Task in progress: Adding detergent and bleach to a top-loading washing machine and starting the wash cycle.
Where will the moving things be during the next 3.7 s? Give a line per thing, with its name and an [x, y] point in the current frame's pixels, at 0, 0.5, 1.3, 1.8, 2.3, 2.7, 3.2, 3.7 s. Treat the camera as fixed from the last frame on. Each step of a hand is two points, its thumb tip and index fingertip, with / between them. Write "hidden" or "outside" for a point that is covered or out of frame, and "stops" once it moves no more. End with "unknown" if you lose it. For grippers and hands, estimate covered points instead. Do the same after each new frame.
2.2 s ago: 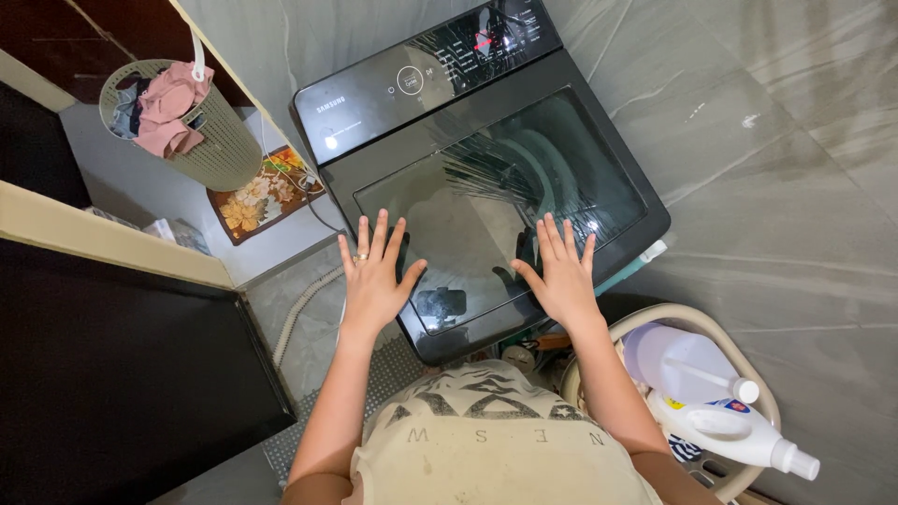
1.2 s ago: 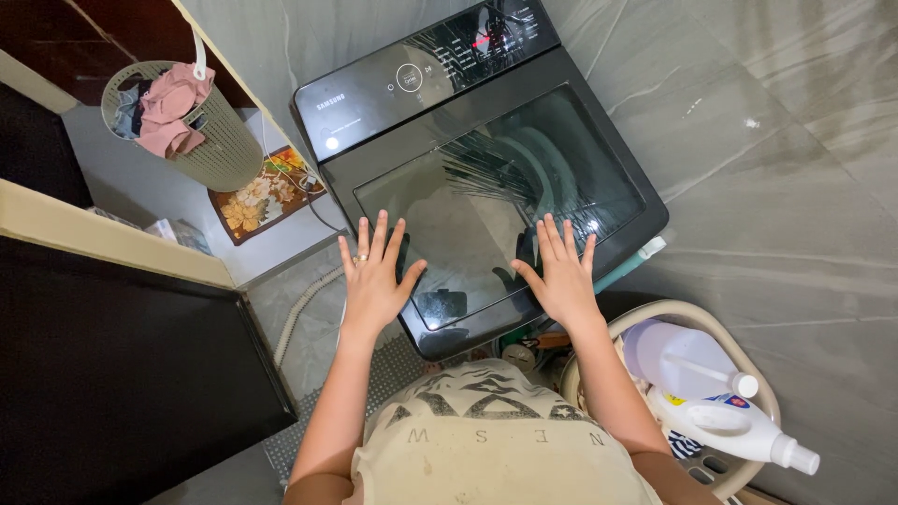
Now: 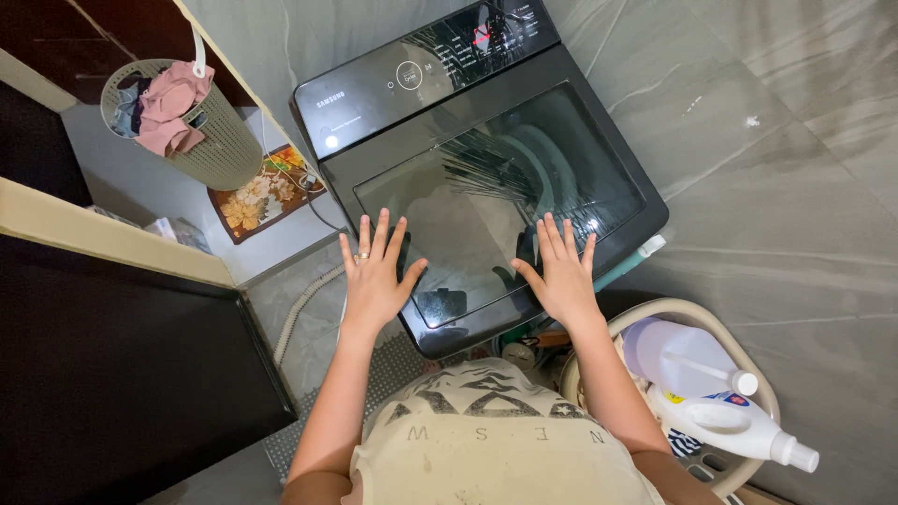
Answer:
left hand: [425, 263]/[401, 220] [424, 263]/[400, 221] [424, 263]/[400, 221] [424, 263]/[402, 221] [424, 262]/[403, 220] [405, 251]/[397, 264] [460, 276]/[443, 293] [465, 287]/[447, 301]
right hand: [514, 262]/[544, 221] [515, 262]/[545, 221] [515, 263]/[546, 221] [517, 262]/[546, 221] [516, 262]/[546, 221] [521, 263]/[537, 260] unknown

